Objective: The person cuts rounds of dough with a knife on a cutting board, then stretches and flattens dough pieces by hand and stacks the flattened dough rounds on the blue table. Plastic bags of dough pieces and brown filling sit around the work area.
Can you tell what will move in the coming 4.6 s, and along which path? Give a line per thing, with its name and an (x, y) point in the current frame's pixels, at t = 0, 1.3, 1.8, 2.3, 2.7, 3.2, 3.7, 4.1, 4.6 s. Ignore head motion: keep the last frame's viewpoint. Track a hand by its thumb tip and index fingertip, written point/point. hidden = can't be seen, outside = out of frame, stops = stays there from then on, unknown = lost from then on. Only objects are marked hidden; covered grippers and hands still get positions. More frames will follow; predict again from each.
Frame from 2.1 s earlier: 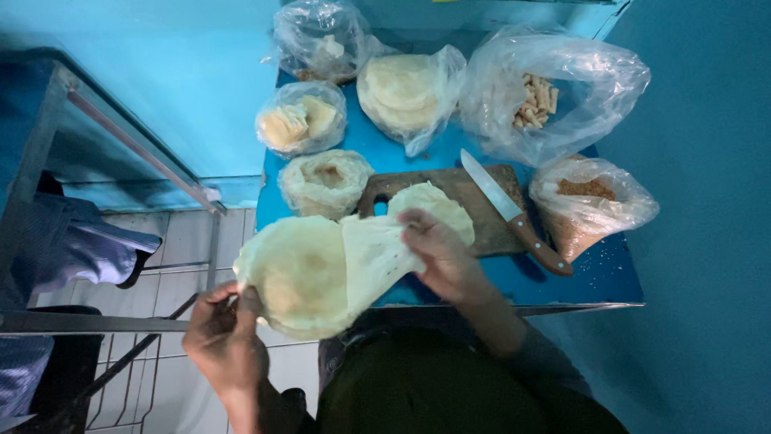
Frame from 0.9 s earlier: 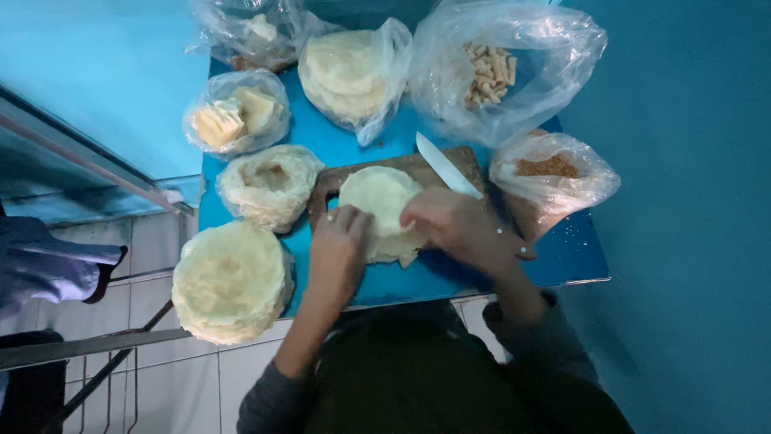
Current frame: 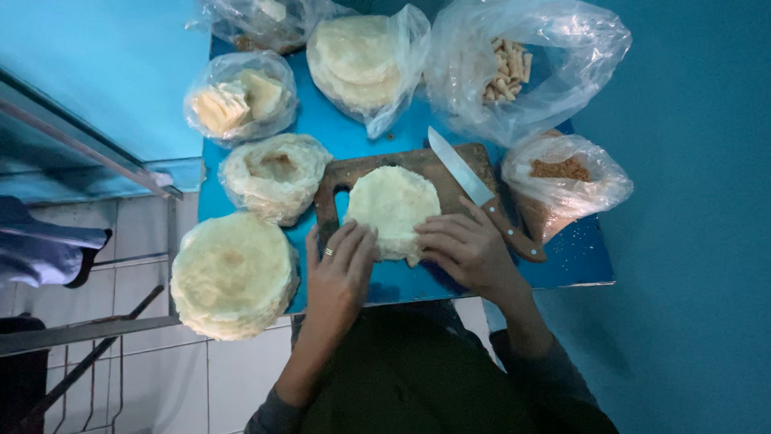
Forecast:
left hand: (367, 255)/(370, 229) (368, 248)/(372, 237) (372, 238)/(375, 231) (374, 249)/(375, 238) (371, 265)/(376, 243) (348, 324)/(350, 302) (246, 325)/(231, 328) (256, 323)/(246, 319) (260, 322)/(253, 318)
right hand: (424, 253)/(419, 240) (403, 253)/(409, 244) (404, 249)/(410, 242) (409, 252)/(409, 243) (411, 266)/(409, 242) (380, 259)/(374, 235) (248, 288)/(249, 279) (238, 290)/(237, 279) (232, 286)/(233, 276)

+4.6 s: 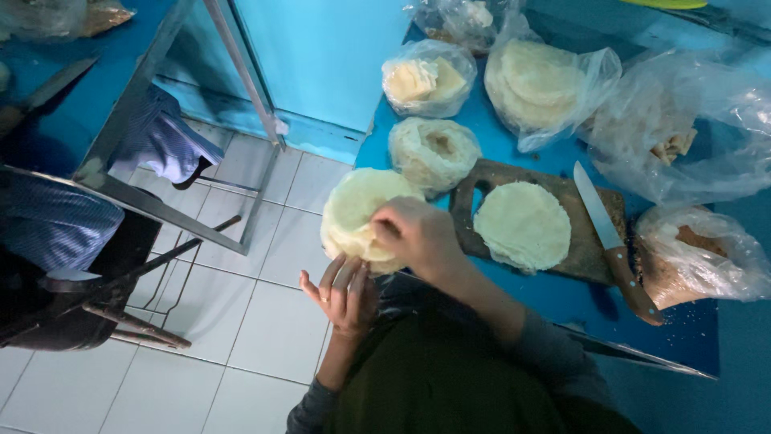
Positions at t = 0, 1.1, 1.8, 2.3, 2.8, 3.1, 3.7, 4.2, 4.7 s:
small stack of round dough sheets: (367, 210) (384, 178) (449, 235) (495, 226) (494, 231) (509, 229) (436, 218) (418, 233) (414, 241)
left hand: (364, 271)/(364, 265) (361, 266)/(360, 246) (398, 240)/(436, 223) (442, 250)/(477, 242) (457, 256)/(469, 236) (486, 266)/(492, 226) (425, 240)/(432, 231) (407, 254)/(407, 242) (401, 260)/(400, 252)
right hand: (373, 227)/(377, 219) (404, 176)/(402, 175) (495, 309)/(505, 270) (492, 277)/(511, 249) (501, 274)/(518, 254) (521, 276)/(521, 256) (439, 246)/(445, 223) (434, 255)/(434, 240) (449, 246)/(448, 241)

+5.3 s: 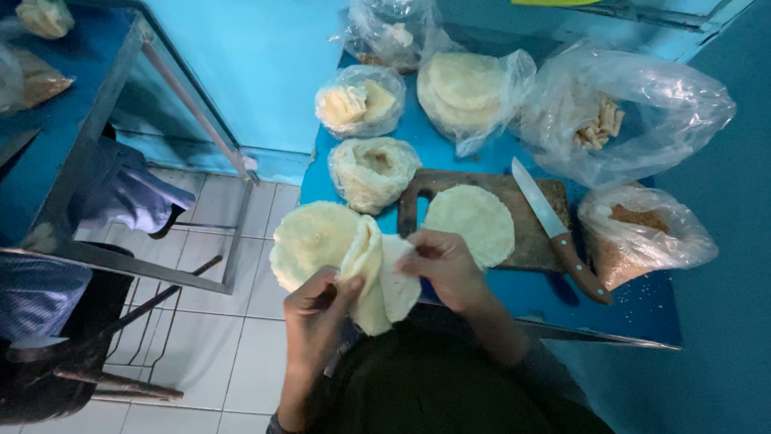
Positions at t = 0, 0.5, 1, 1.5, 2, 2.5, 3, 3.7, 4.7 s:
small stack of round dough sheets: (365, 272) (351, 275) (330, 272) (328, 276) (370, 282) (393, 268) (391, 267) (385, 275) (284, 265)
thin round dough sheet: (399, 275) (464, 246) (543, 140) (465, 218) stops
thin round dough sheet: hidden hidden hidden hidden hidden hidden hidden (407, 275) (589, 183)
left hand: (358, 280)/(357, 280) (297, 270)/(301, 262) (297, 266)/(301, 262) (294, 277)/(295, 269) (359, 285)/(353, 268) (388, 285)/(383, 273) (401, 289)/(386, 272) (389, 283)/(379, 280) (251, 265)/(258, 248)
right hand: (401, 265)/(398, 256) (515, 217)/(510, 209) (548, 159)/(541, 151) (486, 256)/(477, 242) (465, 275)/(466, 254) (413, 270)/(406, 265) (417, 282)/(413, 271) (425, 257)/(411, 268) (608, 169)/(609, 164)

